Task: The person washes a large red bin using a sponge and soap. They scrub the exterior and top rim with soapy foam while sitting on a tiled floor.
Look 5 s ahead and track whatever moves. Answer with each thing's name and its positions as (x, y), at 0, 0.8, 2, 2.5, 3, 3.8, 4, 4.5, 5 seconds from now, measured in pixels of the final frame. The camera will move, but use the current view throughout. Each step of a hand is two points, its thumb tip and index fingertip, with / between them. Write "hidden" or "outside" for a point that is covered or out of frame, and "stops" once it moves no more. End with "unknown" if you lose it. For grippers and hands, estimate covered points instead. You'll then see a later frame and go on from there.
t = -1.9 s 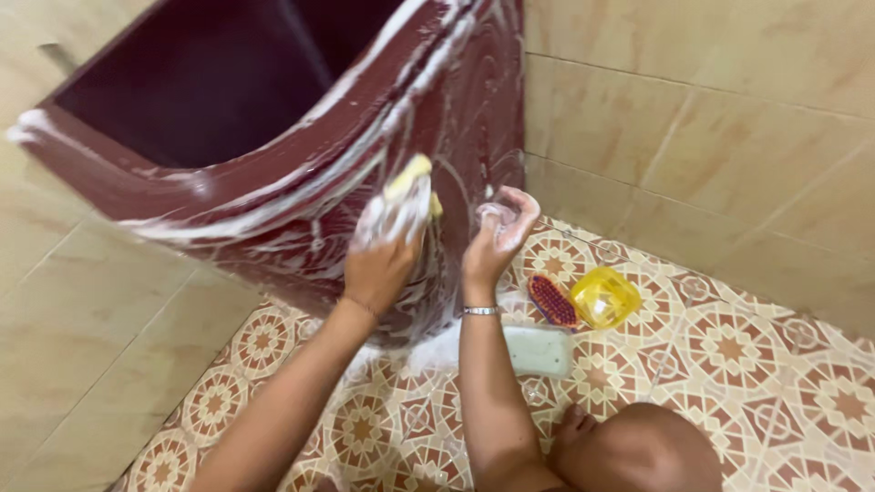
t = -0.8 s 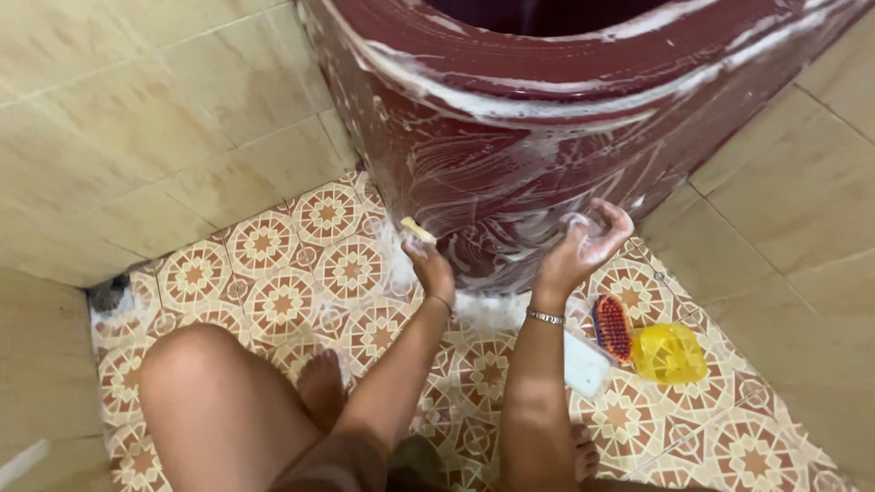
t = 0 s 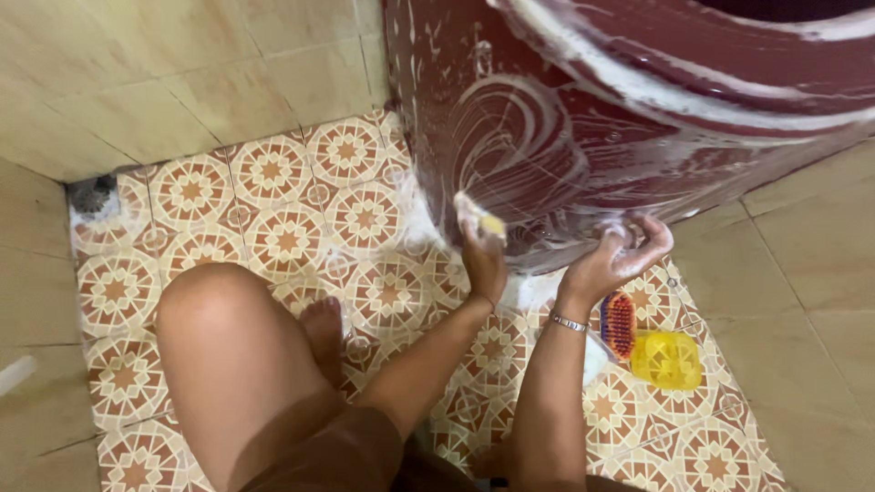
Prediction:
yellow soapy sponge: (480, 219) (543, 158) (515, 63) outside (560, 76) (553, 194) (572, 193) (596, 94) (731, 99)
left hand: (488, 228)/(469, 210) (553, 176)/(544, 150) (514, 78)/(498, 27) outside (554, 109)/(553, 51) (562, 214)/(586, 191) (579, 220)/(606, 205) (601, 128)/(623, 93) (712, 144)/(775, 99)
right hand: (615, 233)/(641, 221) (648, 156)/(674, 154) (665, 151)/(702, 126) (681, 142)/(718, 119) (703, 179)/(724, 157) (827, 219)/(846, 206) (817, 223)/(831, 205) (801, 232)/(818, 218) (757, 223)/(775, 209)

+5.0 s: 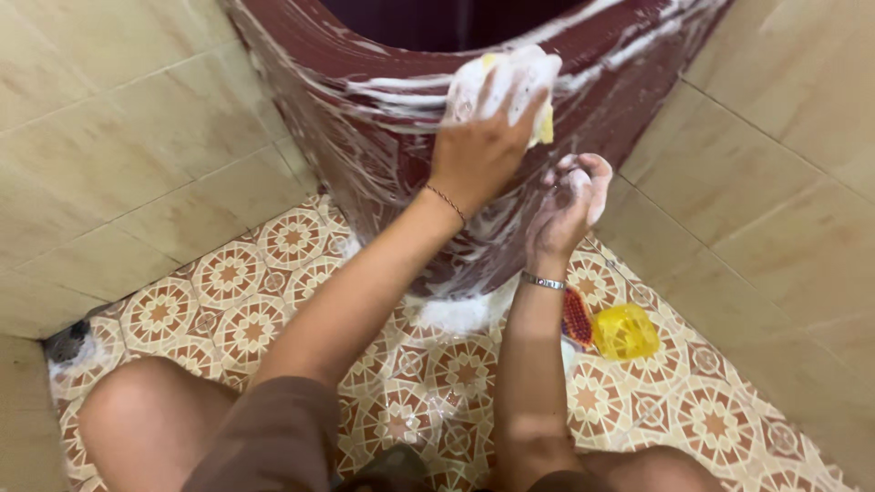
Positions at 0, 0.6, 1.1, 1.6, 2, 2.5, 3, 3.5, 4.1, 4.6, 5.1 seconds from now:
yellow soapy sponge: (510, 93) (303, 28) (338, 42) outside (372, 87) outside (338, 63) (334, 140) (347, 175) (371, 144) (398, 216)
left hand: (515, 127)/(535, 84) (303, 29)/outside (331, 42)/(350, 15) outside (365, 97)/(345, 56) outside (346, 83)/(314, 46) (337, 157)/(326, 129) (352, 184)/(338, 167) (377, 179)/(359, 144) (406, 232)/(395, 217)
right hand: (576, 172)/(585, 158) (431, 119)/(432, 101) (448, 112)/(459, 102) (428, 117)/(450, 96) (438, 113)/(455, 99) (439, 119)/(457, 97) (432, 131)/(458, 103) (441, 128)/(472, 103) (440, 119)/(470, 92) (405, 114)/(411, 91) (474, 236)/(468, 227)

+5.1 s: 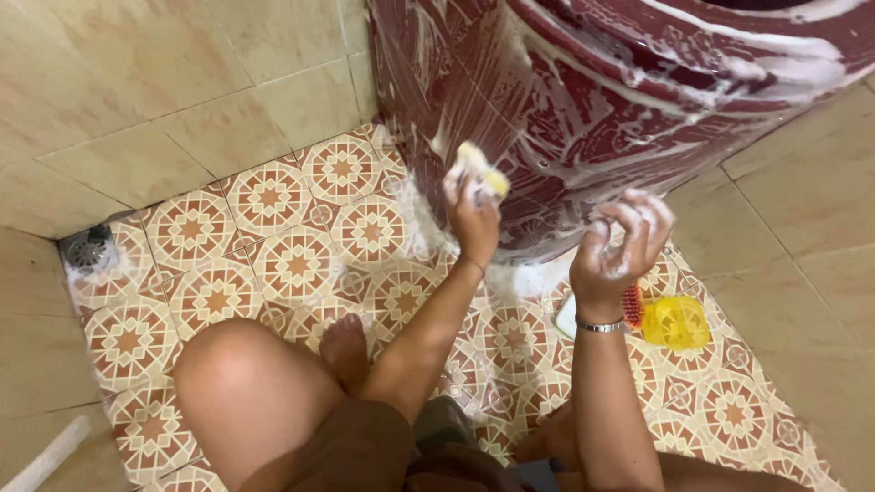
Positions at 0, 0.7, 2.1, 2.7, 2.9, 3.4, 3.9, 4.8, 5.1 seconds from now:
yellow soapy sponge: (481, 171) (497, 239) (469, 103) (409, 137) (446, 63) (433, 190) (527, 98) (544, 219) (604, 159)
left hand: (487, 190)/(477, 171) (482, 256)/(483, 234) (489, 141)/(470, 106) (418, 142)/(417, 136) (453, 107)/(454, 92) (439, 187)/(439, 188) (534, 174)/(517, 141) (461, 214)/(515, 225) (409, 193)/(461, 200)
right hand: (608, 220)/(606, 209) (519, 260)/(522, 237) (501, 255)/(501, 239) (491, 255)/(488, 239) (487, 250)/(484, 235) (486, 251)/(482, 234) (508, 263)/(511, 250) (533, 239)/(551, 232) (589, 171)/(613, 165)

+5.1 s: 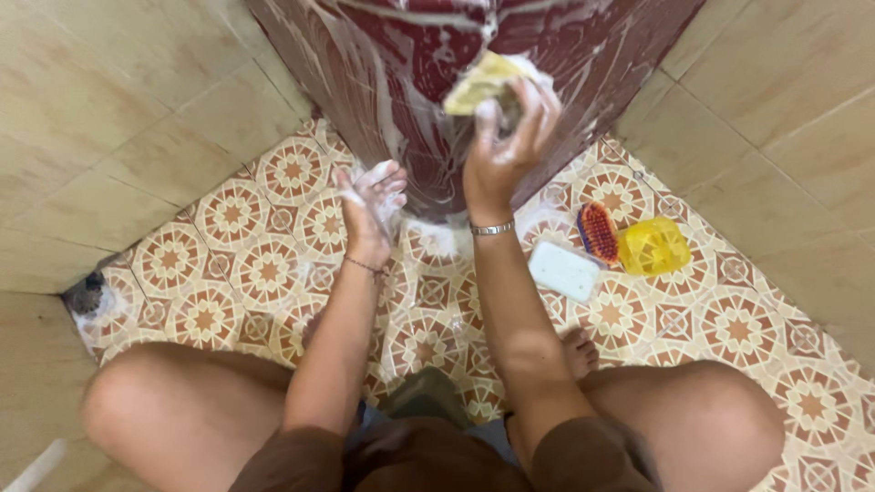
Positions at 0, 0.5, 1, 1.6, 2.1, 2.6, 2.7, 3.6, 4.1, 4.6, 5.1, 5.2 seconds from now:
yellow soapy sponge: (488, 86) (488, 198) (543, 75) (608, 27) outside (622, 32) (597, 91) (519, 188) (546, 115) (515, 194) (482, 158) (510, 161)
left hand: (336, 171)/(395, 166) (341, 191)/(383, 182) (424, 126)/(419, 86) (490, 31)/outside outside (563, 12)/outside (564, 34)/outside (452, 199)/(464, 173) (433, 166)/(448, 135) (434, 155)/(434, 112) (410, 154)/(424, 107) (411, 158)/(426, 109)
right hand: (477, 102)/(500, 90) (477, 205)/(497, 196) (529, 97)/(552, 67) (583, 56)/(631, 9) outside (607, 45)/(650, 4) (586, 103)/(617, 78) (509, 191)/(520, 182) (532, 138)/(544, 113) (506, 196)/(515, 191) (462, 160)/(492, 130) (487, 161)/(516, 138)

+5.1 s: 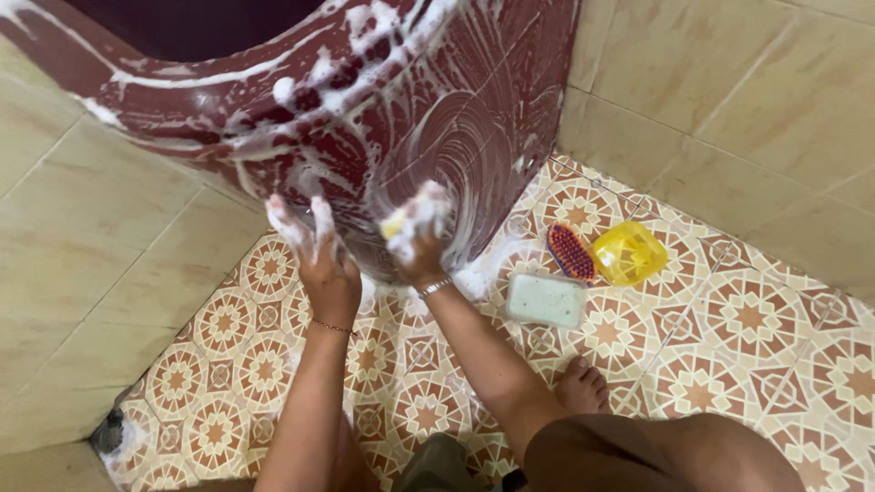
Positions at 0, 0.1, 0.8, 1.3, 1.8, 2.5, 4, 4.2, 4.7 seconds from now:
yellow soapy sponge: (409, 217) (441, 210) (418, 199) (375, 189) (464, 248) (457, 222) (311, 196) (338, 169) (297, 173)
left hand: (329, 238)/(321, 198) (331, 241)/(325, 199) (305, 234)/(290, 191) (316, 245)/(299, 196) (374, 290)/(361, 260) (349, 285)/(319, 264) (289, 271)/(239, 253) (282, 270)/(234, 254) (275, 274)/(224, 260)
right hand: (391, 224)/(409, 191) (420, 216)/(440, 188) (399, 200)/(423, 165) (369, 215)/(372, 183) (456, 253)/(461, 253) (454, 212)/(448, 210) (321, 225)/(309, 215) (322, 207)/(311, 192) (293, 216)/(281, 202)

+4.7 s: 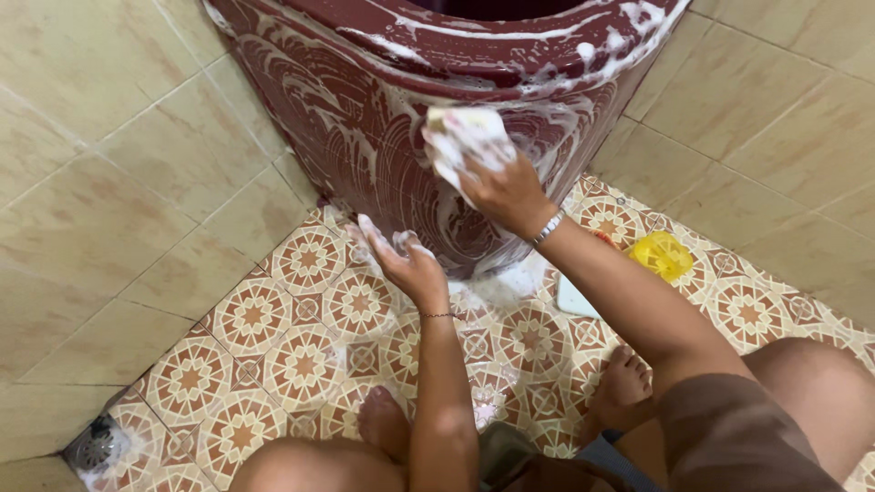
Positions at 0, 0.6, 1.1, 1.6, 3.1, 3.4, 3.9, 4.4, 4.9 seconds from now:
yellow soapy sponge: (465, 135) (497, 193) (499, 201) (483, 194) (479, 239) (464, 274) (456, 247) (463, 168) (429, 245)
left hand: (406, 235)/(359, 217) (408, 242)/(362, 222) (421, 241)/(383, 214) (437, 245)/(414, 213) (419, 279)/(402, 261) (413, 289)/(401, 277) (401, 297)/(390, 284) (424, 248)/(416, 228) (433, 253)/(414, 248)
right hand: (449, 176)/(440, 161) (488, 217)/(473, 196) (485, 217)/(480, 197) (468, 210)/(492, 181) (469, 251)/(484, 239) (466, 277)/(475, 273) (484, 253)/(457, 249) (491, 191)/(493, 177) (460, 247)/(452, 237)

